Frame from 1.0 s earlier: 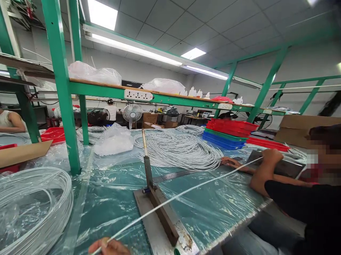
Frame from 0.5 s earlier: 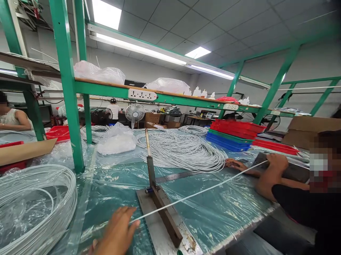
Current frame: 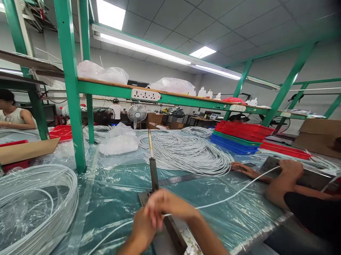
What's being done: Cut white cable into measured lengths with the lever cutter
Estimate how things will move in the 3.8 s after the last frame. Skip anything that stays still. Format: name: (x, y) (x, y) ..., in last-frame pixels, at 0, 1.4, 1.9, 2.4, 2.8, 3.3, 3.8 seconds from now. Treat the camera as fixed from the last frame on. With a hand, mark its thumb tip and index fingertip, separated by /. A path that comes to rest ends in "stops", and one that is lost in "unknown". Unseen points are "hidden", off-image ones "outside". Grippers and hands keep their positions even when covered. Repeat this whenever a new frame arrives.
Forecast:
white cable: (144, 219) (151, 214) (152, 214) (143, 220) (143, 226) (135, 211) (158, 208)
cutter lever with blade and brass handle: (152, 162) (191, 217) (189, 208) (188, 200) (163, 159) (152, 159) (152, 162)
left hand: (160, 213)/(161, 224) (162, 210)/(159, 217) (162, 211)/(158, 218) (155, 214)/(151, 223) (150, 218)/(151, 234) (138, 204)/(139, 218) (157, 188)/(162, 192)
right hand: (150, 187)/(148, 194) (213, 243)/(198, 226) unknown

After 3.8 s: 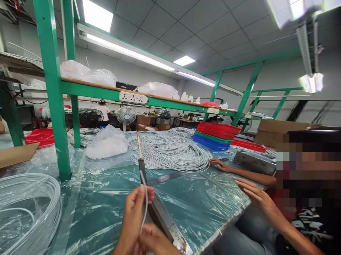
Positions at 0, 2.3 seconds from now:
white cable: (146, 207) (139, 223)
left hand: (145, 187)/(149, 191) (152, 212)/(153, 219)
right hand: (141, 226)/(138, 242) (136, 186)/(136, 194)

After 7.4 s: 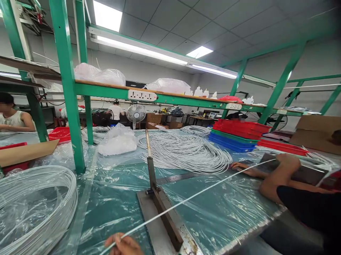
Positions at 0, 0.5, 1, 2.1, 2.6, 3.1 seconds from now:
white cable: (136, 228) (144, 223) (151, 220) (150, 212) (152, 213) (143, 217)
cutter lever with blade and brass handle: (150, 161) (150, 161) (150, 161) (185, 204) (184, 200) (184, 197)

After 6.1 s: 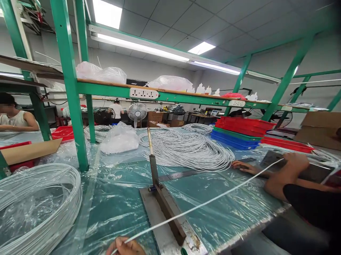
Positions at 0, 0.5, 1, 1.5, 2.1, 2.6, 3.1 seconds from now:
white cable: hidden (147, 218) (151, 211) (154, 210) (155, 207) (154, 208) (142, 214)
cutter lever with blade and brass handle: (152, 159) (152, 159) (152, 159) (153, 157) (187, 198) (187, 196) (186, 194)

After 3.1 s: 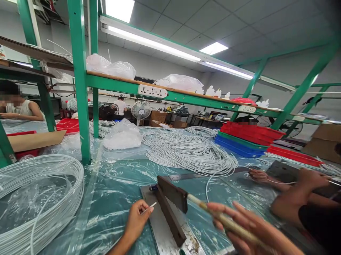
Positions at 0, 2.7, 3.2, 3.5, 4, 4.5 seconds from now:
white cable: (144, 212) hidden hidden (162, 214) (155, 207) (156, 204)
cutter lever with blade and brass handle: (190, 197) (156, 157) (156, 157) (156, 157) (156, 157) (158, 155)

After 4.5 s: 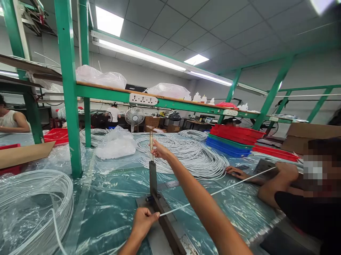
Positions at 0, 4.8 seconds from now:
white cable: (152, 217) outside
cutter lever with blade and brass handle: (152, 163) (144, 168)
left hand: (157, 213)/(151, 219) (101, 223)/(105, 236)

